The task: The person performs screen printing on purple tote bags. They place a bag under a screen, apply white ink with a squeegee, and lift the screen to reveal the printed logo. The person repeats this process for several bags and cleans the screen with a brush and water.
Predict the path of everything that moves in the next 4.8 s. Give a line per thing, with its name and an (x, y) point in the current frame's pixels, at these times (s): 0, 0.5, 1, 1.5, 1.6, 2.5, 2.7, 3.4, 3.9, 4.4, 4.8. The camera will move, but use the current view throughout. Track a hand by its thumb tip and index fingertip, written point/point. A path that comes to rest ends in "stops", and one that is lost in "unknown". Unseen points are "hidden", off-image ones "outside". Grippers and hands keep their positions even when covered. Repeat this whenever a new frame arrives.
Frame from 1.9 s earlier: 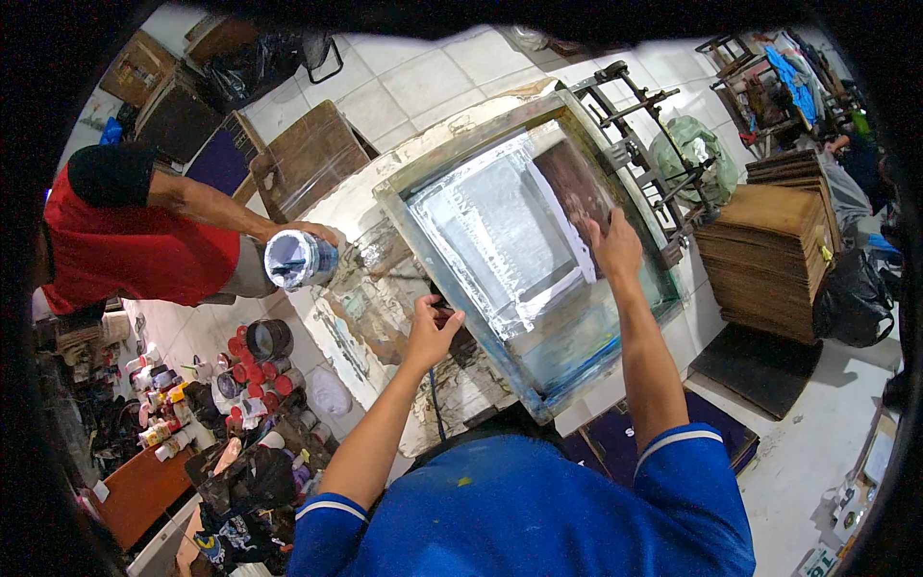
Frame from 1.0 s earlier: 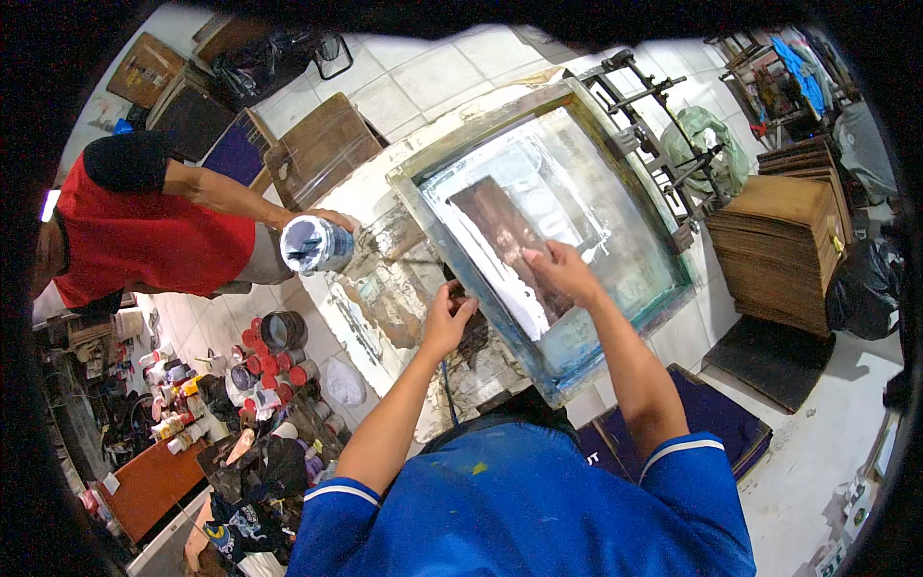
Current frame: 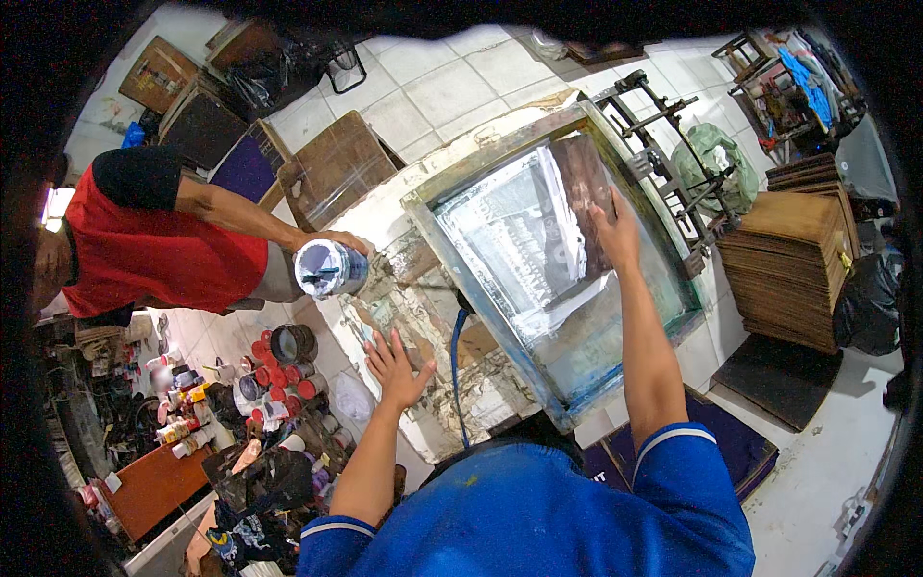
wooden squeegee: (580, 202) (593, 191) (558, 200) (474, 237) (478, 236) (446, 233) (431, 232) (363, 273) (222, 269) (222, 269) hidden
right hand: (593, 207)/(612, 187) (605, 198)/(627, 177) (572, 212)/(590, 186) (497, 269)/(509, 228) (501, 266)/(513, 227) (453, 286)/(438, 272) (434, 294)/(417, 281) (345, 351)/(351, 339) (373, 334)/(376, 340) (307, 366)/(316, 360) (299, 331)/(320, 337)

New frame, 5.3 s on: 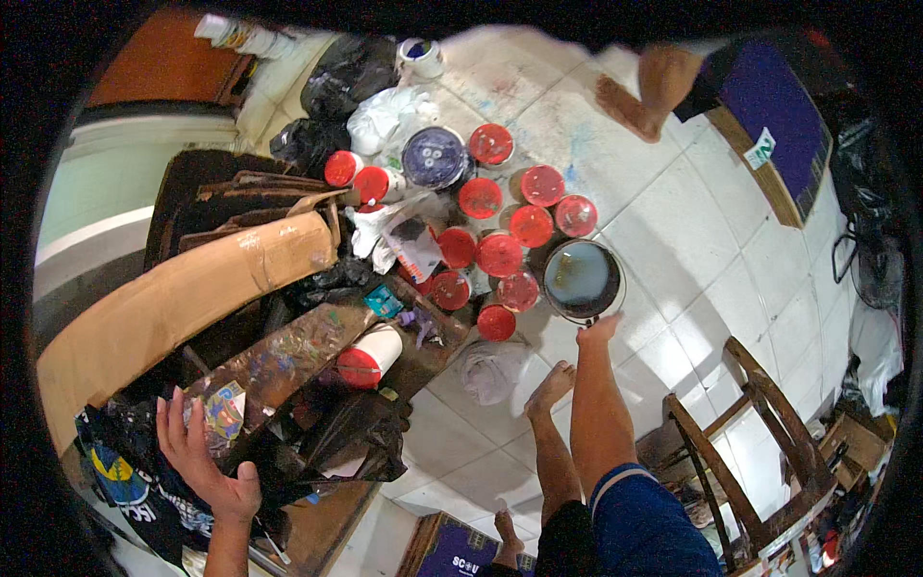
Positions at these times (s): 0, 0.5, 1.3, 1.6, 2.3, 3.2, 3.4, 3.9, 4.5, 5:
dark gray water bucket: (583, 281) (604, 341) hidden outside outside stops
wooden stool: (757, 447) (757, 447) (757, 447) (757, 447) (764, 470) (858, 392) (858, 383) (791, 516) stops
left hand: (251, 460)/(191, 399) (251, 417)/(212, 385) (527, 460)/(523, 416) (697, 500)/(707, 457) (805, 467)/(779, 458) (883, 358)/(876, 334) (884, 340)/(883, 305) (847, 450)/(855, 444) (780, 525)/(779, 517) (783, 520)/(784, 509)
right hand: (624, 311)/(605, 313) (620, 339)/(615, 356) unknown

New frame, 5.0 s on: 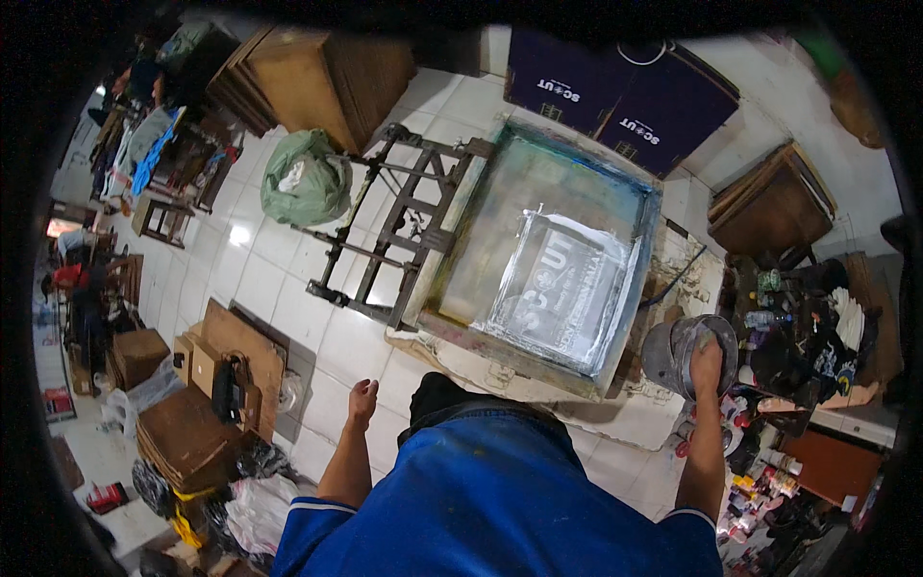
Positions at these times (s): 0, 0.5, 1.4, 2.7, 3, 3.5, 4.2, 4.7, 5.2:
yellow sponge: (705, 343) (705, 336) (527, 220) (461, 335) (526, 357) (522, 294) (572, 241) (606, 273) (625, 239)
left hand: (375, 381)/(369, 382) (373, 346)/(368, 344) (368, 401)/(364, 399) (377, 378)/(372, 376) (372, 375)/(366, 372) (379, 367)/(373, 365) (379, 368)/(373, 367) (386, 365)/(381, 363) (390, 371)/(385, 369)
right hand: (698, 341)/(710, 331) (703, 335)/(717, 309) (534, 240)/(520, 213) (487, 337)/(469, 331) (535, 351)/(534, 346) (549, 300)/(533, 289) (574, 253)/(578, 250) (598, 283)/(598, 284) (621, 254)/(624, 253)

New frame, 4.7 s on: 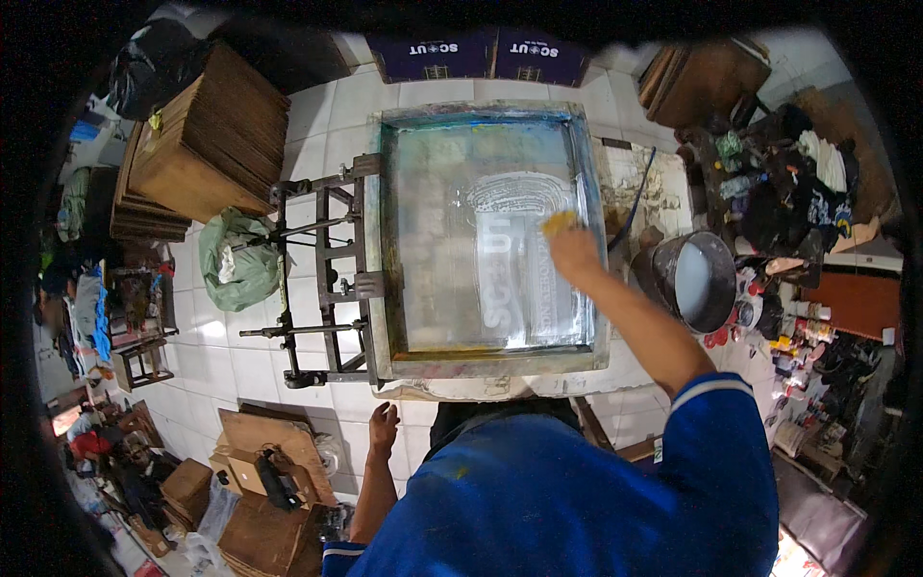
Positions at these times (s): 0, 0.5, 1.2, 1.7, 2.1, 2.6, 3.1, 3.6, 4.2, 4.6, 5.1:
yellow sponge: (560, 225) (565, 179) (568, 325) (542, 297) (511, 343) (556, 303) (505, 323) (565, 323) (572, 228) (577, 315) (663, 265)
left hand: (393, 406)/(389, 404) (399, 410)/(395, 408) (397, 417)/(395, 414) (390, 425)/(387, 424) (383, 411)/(379, 409) (388, 417)/(385, 416) (388, 410)/(384, 408) (386, 417)/(382, 415) (398, 406)/(394, 404) (390, 405)/(386, 402) (371, 428)/(371, 426)
right hand: (555, 240)/(556, 239) (567, 197)/(570, 194) (580, 333)/(579, 329) (555, 318)/(543, 288) (529, 345)/(507, 340) (578, 314)/(560, 305) (525, 321)/(513, 305) (578, 319)/(575, 316) (565, 209)/(566, 209) (570, 325)/(572, 318) (678, 268)/(670, 256)

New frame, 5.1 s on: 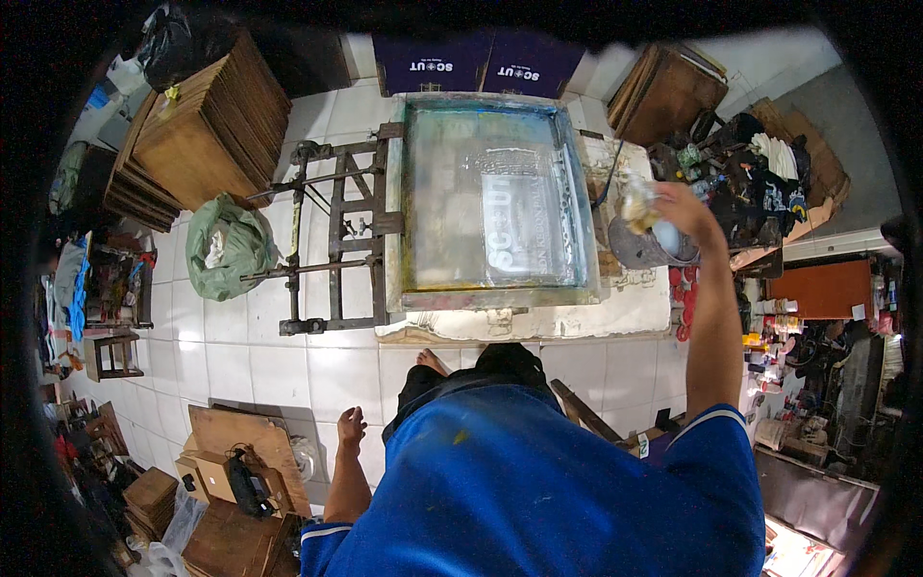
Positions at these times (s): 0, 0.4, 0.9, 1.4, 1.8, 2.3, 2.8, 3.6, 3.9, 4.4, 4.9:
yellow sponge: (637, 206) (650, 229) hidden hidden hidden hidden hidden hidden hidden hidden (632, 218)
left hand: (359, 405)/(357, 407) (411, 397)/(407, 398) (435, 410)/(426, 414) (444, 404)/(435, 405) (448, 407)/(437, 410) (456, 403)/(445, 405) (460, 405)/(449, 409) (455, 389)/(443, 394) (449, 391)/(437, 395) (433, 388)/(420, 387) (432, 391)/(421, 391)
right hand: (650, 206)/(642, 201) (659, 237)/(652, 229) (635, 238)/(628, 233) (632, 222)/(626, 215) (627, 238)/(624, 235) (637, 222)/(629, 208) (632, 228)/(627, 218) (634, 221)/(630, 214) (636, 221)/(636, 215) (634, 229)/(626, 224) (638, 229)/(635, 212)

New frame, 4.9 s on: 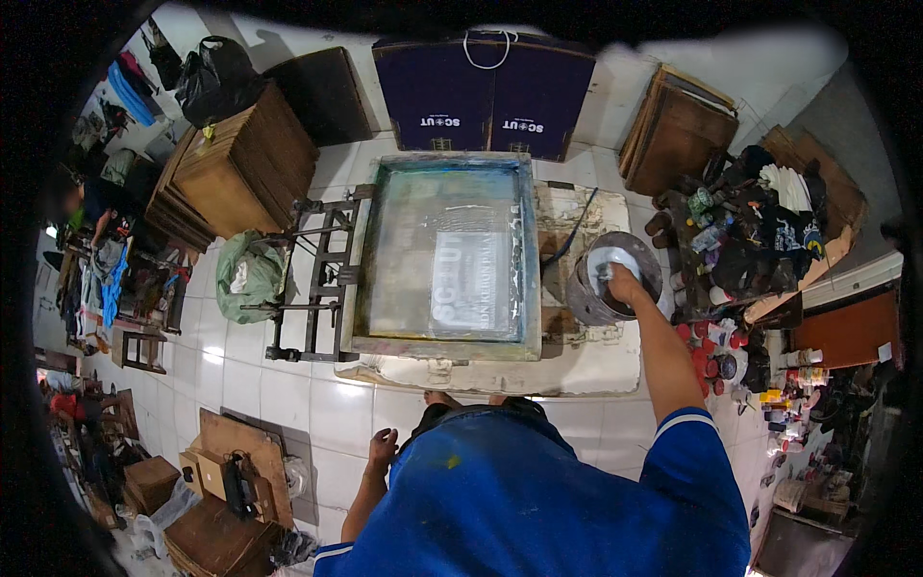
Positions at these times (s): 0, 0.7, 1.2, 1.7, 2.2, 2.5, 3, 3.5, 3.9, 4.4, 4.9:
yellow sponge: (606, 271) (607, 267) (601, 266) hidden hidden hidden hidden (606, 265) (610, 259) (611, 256) (619, 253)
left hand: (396, 429)/(390, 428) (412, 436)/(405, 437) (413, 437)/(405, 437) (414, 439)/(407, 440) (417, 437)/(410, 437) (419, 437)/(412, 439) (421, 436)/(414, 438) (417, 440)/(409, 441) (413, 436)/(405, 436) (415, 435)/(407, 435) (383, 426)/(380, 428)
right hand: (610, 282)/(611, 264) (612, 280)/(612, 263) (610, 273)/(608, 261) (611, 284)/(607, 273) (610, 274)/(611, 272) (613, 289)/(607, 283) (613, 271)/(613, 269) (594, 273)/(595, 260) (601, 269)/(600, 259) (608, 264)/(617, 253) (624, 256)/(625, 240)

